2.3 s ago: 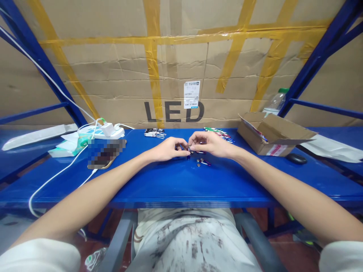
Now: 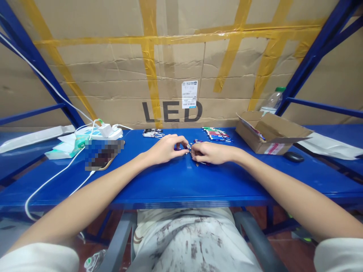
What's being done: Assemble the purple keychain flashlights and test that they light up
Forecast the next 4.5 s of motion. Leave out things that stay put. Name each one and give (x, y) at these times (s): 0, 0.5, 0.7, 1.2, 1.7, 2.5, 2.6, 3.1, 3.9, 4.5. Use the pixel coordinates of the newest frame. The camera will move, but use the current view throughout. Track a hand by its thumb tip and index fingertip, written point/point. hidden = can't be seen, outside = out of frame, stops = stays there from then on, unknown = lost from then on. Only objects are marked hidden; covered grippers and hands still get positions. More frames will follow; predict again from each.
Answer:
right hand: (195, 159)/(197, 161) (193, 156)/(196, 157) (196, 159)/(197, 159) (191, 148)/(190, 147) (191, 147)/(192, 148) (194, 165)/(197, 165) (193, 156)/(194, 157) (190, 149)/(192, 149) (198, 153)/(203, 153) (193, 145)/(194, 144)

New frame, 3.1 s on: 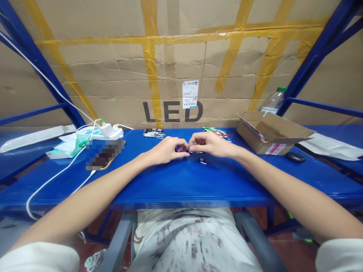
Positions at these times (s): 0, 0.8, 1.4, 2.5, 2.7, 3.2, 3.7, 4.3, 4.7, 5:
purple flashlight barrel: (182, 149) (182, 148) (182, 147) (181, 145) (182, 144) (184, 139) stops
left hand: (189, 156)/(188, 152) (190, 153)/(189, 148) (190, 150)/(190, 147) (191, 143)/(186, 150) (192, 143)/(187, 147) (188, 140)/(187, 139) (188, 141)/(189, 138) (188, 139)/(187, 139) (188, 143)/(188, 140) (187, 139)/(187, 137)
right hand: (191, 149)/(192, 149) (199, 153)/(204, 153) (194, 145)/(194, 144) (196, 139)/(191, 143) (196, 139)/(191, 143) (192, 138)/(195, 140) (190, 140)/(194, 142) (191, 140)/(193, 142) (188, 140)/(194, 146) (188, 137)/(193, 139)

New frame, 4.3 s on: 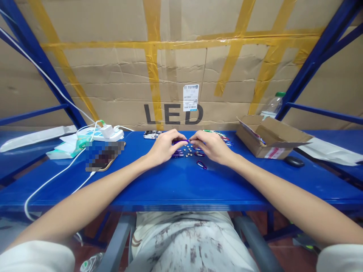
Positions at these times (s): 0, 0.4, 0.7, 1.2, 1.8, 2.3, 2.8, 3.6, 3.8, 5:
purple flashlight cap with clip: (201, 165) (201, 165) (201, 165) (201, 165) (202, 164) (199, 164) (199, 159) (199, 155) stops
right hand: (191, 143)/(193, 145) (188, 143)/(194, 149) (188, 140)/(193, 142) (188, 141)/(193, 146) (197, 162)/(205, 160) (201, 168)/(204, 165) (198, 164)/(204, 160) (194, 142)/(192, 141) (193, 142)/(191, 141) (194, 146)/(191, 146)

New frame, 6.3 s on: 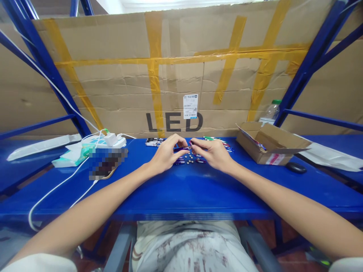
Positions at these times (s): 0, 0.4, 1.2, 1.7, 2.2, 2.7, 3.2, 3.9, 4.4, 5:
purple flashlight barrel: (183, 149) (183, 149) (186, 143) (185, 146) (185, 158) (186, 170) stops
left hand: (189, 150)/(185, 147) (189, 151)/(186, 148) (186, 146)/(188, 142) (187, 150)/(187, 146) (186, 163)/(184, 160) (184, 175)/(180, 172) (184, 164)/(177, 166) (168, 147)/(171, 152) (164, 141)/(159, 142) (167, 146)/(171, 148)
right hand: (192, 146)/(187, 148) (192, 146)/(188, 150) (194, 145)/(189, 145) (196, 142)/(197, 147) (192, 155)/(200, 160) (193, 171)/(199, 172) (194, 171)/(198, 171) (205, 147)/(196, 144) (211, 146)/(204, 148) (205, 148)/(196, 146)

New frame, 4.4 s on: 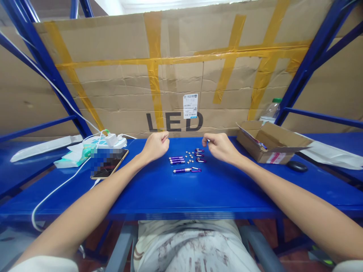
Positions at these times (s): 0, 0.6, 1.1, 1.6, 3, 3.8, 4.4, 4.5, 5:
left hand: (165, 140)/(159, 142) (167, 146)/(171, 147) (167, 140)/(171, 145) (163, 144)/(170, 149) (162, 137)/(168, 142) (163, 145)/(168, 149) (170, 134)/(169, 149) (167, 136)/(170, 144) (177, 142)/(170, 154)
right hand: (212, 145)/(204, 147) (206, 147)/(196, 145) (211, 146)/(203, 148) (208, 141)/(199, 140) (208, 141)/(198, 140) (210, 145)/(205, 149) (193, 158)/(187, 162) (192, 160)/(187, 163) (190, 163)/(188, 165)

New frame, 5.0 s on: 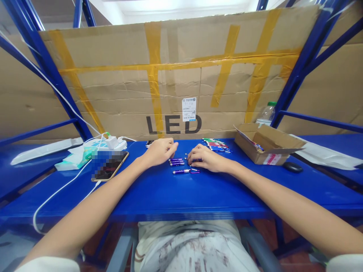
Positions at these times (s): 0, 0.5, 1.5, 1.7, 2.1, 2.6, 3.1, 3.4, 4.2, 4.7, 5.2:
purple flashlight barrel: (177, 165) hidden hidden hidden (179, 160) (180, 160) (180, 159) stops
left hand: (177, 144)/(170, 157) (180, 165)/(180, 163) (184, 158)/(186, 155) (185, 158)/(186, 156) (186, 161)/(186, 158) (186, 165)/(185, 162) (184, 162)/(184, 161) stops
right hand: (189, 165)/(188, 167) (190, 165)/(192, 166) (191, 154)/(191, 155) (192, 151)/(193, 152) (193, 149)/(191, 150) (193, 149)/(194, 150) (193, 149)/(191, 150) (190, 153)/(190, 154) (190, 155)/(186, 155) (189, 158)/(186, 158) (189, 158)/(186, 159)

